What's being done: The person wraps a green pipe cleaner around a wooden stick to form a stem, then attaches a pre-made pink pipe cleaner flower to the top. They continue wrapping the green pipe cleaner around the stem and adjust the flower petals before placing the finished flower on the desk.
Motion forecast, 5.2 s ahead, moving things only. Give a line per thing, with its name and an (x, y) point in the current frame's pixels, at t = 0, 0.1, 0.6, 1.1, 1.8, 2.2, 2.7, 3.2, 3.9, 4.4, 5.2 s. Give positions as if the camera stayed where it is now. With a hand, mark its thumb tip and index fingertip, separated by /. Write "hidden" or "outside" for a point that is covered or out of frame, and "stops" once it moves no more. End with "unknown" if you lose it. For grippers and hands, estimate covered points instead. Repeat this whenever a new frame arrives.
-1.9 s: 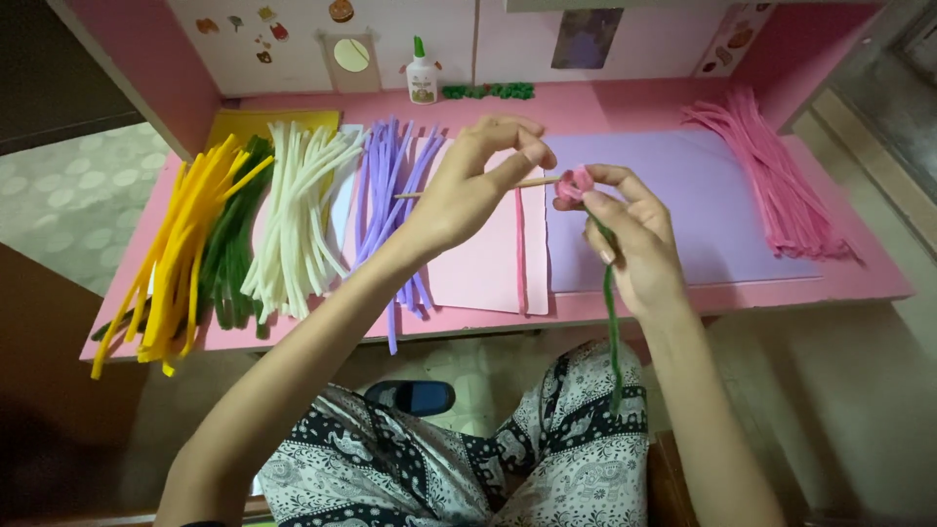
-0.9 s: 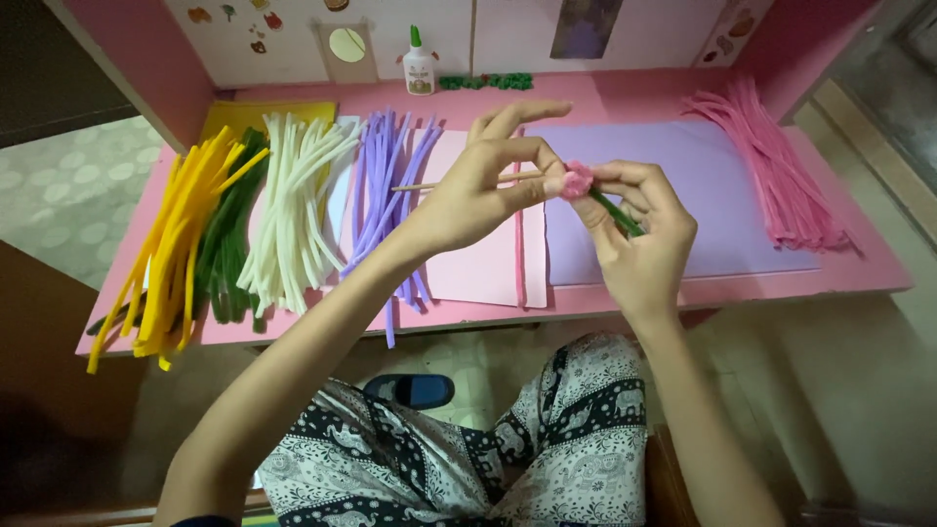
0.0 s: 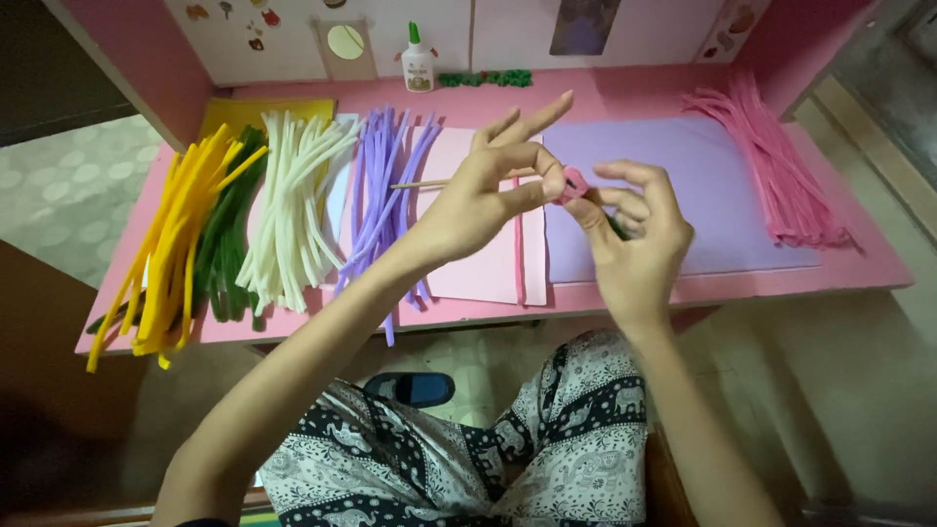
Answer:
pink pipe cleaner flower with green stem: (615, 225) (604, 244) (589, 203) (610, 194) (587, 211) (575, 177) (575, 177) (637, 207) (644, 208) (614, 237) (587, 221)
left hand: (560, 187)/(558, 199) (563, 193)/(556, 200) (575, 192)/(560, 196) (560, 204)/(565, 151) (599, 201)/(597, 146) (576, 187)/(583, 154) (559, 152)/(581, 151) (578, 164)/(577, 162) (582, 171)/(580, 180) (570, 161)/(583, 158) (523, 143)/(544, 141)
right hand: (567, 195)/(600, 172) (589, 195)/(572, 177) (576, 189)/(579, 172) (601, 193)/(618, 174) (601, 173)/(577, 165) (574, 176)/(579, 168) (584, 174)/(585, 171) (584, 165)/(602, 164) (591, 172)/(611, 167) (581, 180)/(578, 166) (563, 172)/(554, 158)

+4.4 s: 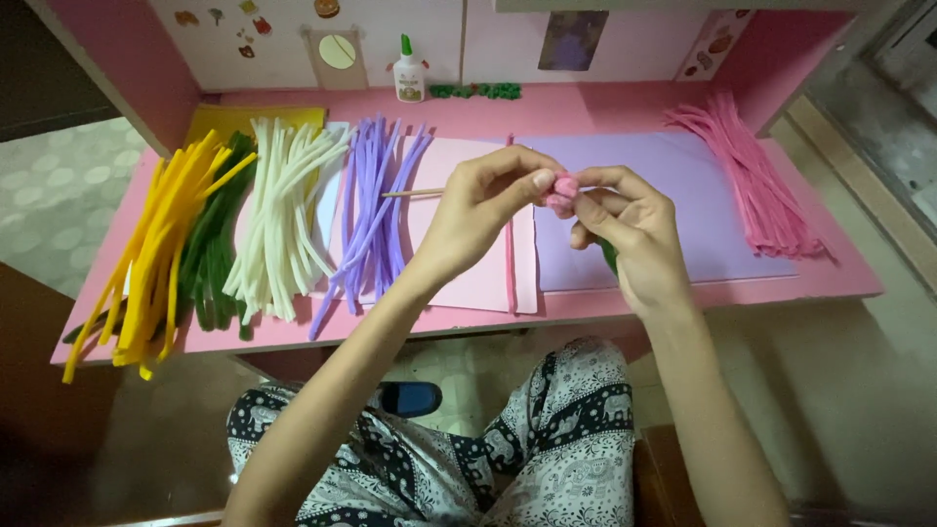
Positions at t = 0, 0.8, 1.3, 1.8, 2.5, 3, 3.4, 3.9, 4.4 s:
pink pipe cleaner flower with green stem: (605, 247) (578, 232) (593, 235) (586, 240) (504, 178) (507, 185) (535, 177) (561, 179) (525, 188)
left hand: (562, 174)/(574, 171) (516, 156)/(537, 153) (566, 174)/(567, 142) (542, 165)/(536, 161) (510, 176)/(512, 164) (521, 188)/(509, 198) (538, 228)/(521, 236) (511, 189)/(518, 204) (486, 148)/(498, 145)
right hand: (573, 192)/(569, 178) (555, 184)/(545, 170) (573, 163)/(556, 177) (560, 168)/(542, 187) (506, 131)/(510, 134) (500, 130)/(498, 134) (547, 122)/(552, 120) (552, 114)/(554, 124) (505, 172)/(507, 167)

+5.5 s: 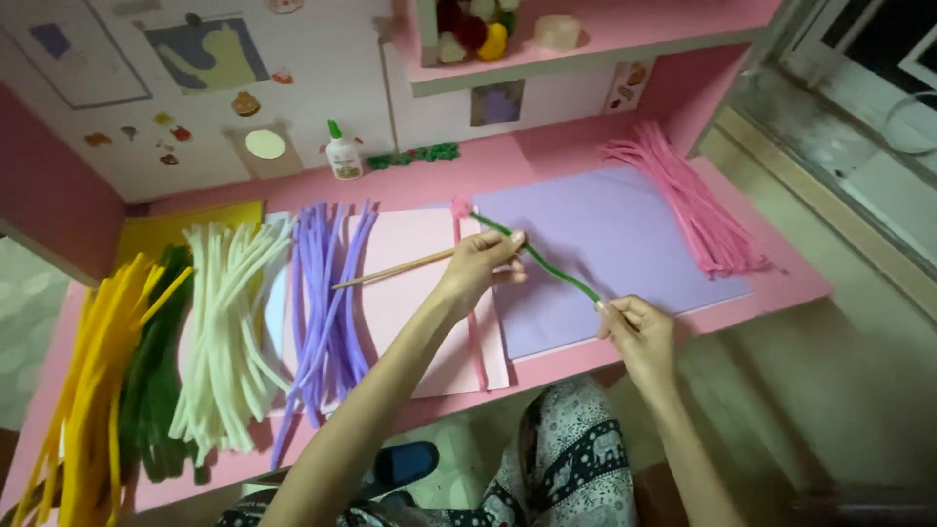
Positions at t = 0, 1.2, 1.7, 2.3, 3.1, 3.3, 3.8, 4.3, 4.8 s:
pink pipe cleaner flower with green stem: (533, 255) (629, 220) (631, 218) (463, 256) (495, 262) (498, 260) (506, 265) (504, 273) (532, 280)
left hand: (523, 237)/(525, 248) (616, 198)/(598, 208) (631, 204)/(635, 208) (534, 280)/(529, 284) (517, 290)/(511, 295) (524, 285)/(518, 293) (557, 298)/(552, 302) (568, 299)/(559, 308) (511, 265)/(510, 270)
right hand: (602, 307)/(597, 317) (674, 276)/(680, 277) (666, 277)/(663, 283) (552, 297)/(557, 295) (532, 309)/(532, 309) (541, 308)/(534, 308) (577, 315)/(568, 319) (594, 329)/(591, 335) (616, 338)/(609, 338)

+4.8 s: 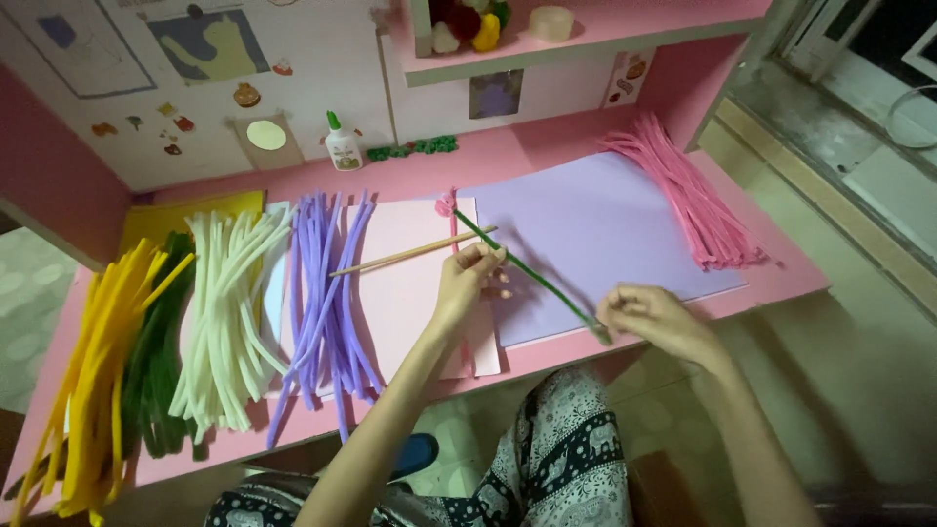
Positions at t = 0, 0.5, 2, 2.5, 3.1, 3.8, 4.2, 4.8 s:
pink pipe cleaner flower with green stem: (524, 268) (518, 249) (605, 227) (624, 223) (631, 237) (615, 205) (620, 187) (567, 272)
left hand: (503, 252)/(502, 258) (526, 254)/(524, 262) (589, 216)/(589, 223) (603, 197)/(593, 201) (654, 209)/(646, 181) (619, 271)/(607, 239) (581, 332)/(557, 302) (581, 332)/(547, 304)
right hand: (606, 325)/(600, 326) (548, 267)/(546, 263) (647, 279)/(646, 271) (659, 263)/(663, 268) (676, 195)/(715, 164) (605, 203)/(615, 189) (611, 187)/(602, 191) (569, 272)/(551, 290)

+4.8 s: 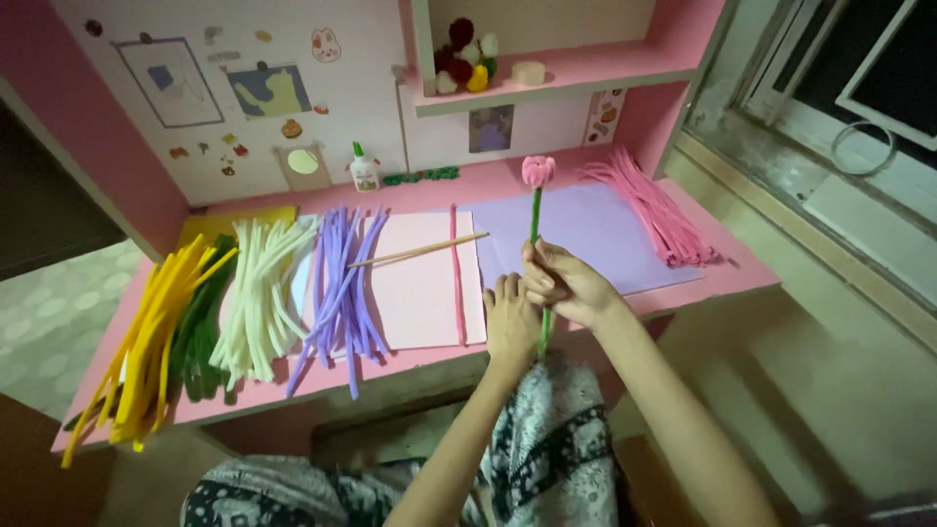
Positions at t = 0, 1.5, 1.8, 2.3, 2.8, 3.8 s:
pink pipe cleaner flower with green stem: (534, 242) (589, 219) (585, 214) (578, 217) (590, 216) (586, 218)
left hand: (556, 309)/(528, 289) (547, 309)/(533, 280) (560, 325)/(546, 299) (557, 314)/(548, 287) (546, 311)/(543, 287) (534, 314)/(540, 293)
right hand: (536, 242)/(521, 256) (582, 209)/(598, 213) (580, 215)/(585, 222) (570, 215)/(585, 222) (581, 213)/(592, 210) (581, 217)/(591, 217)

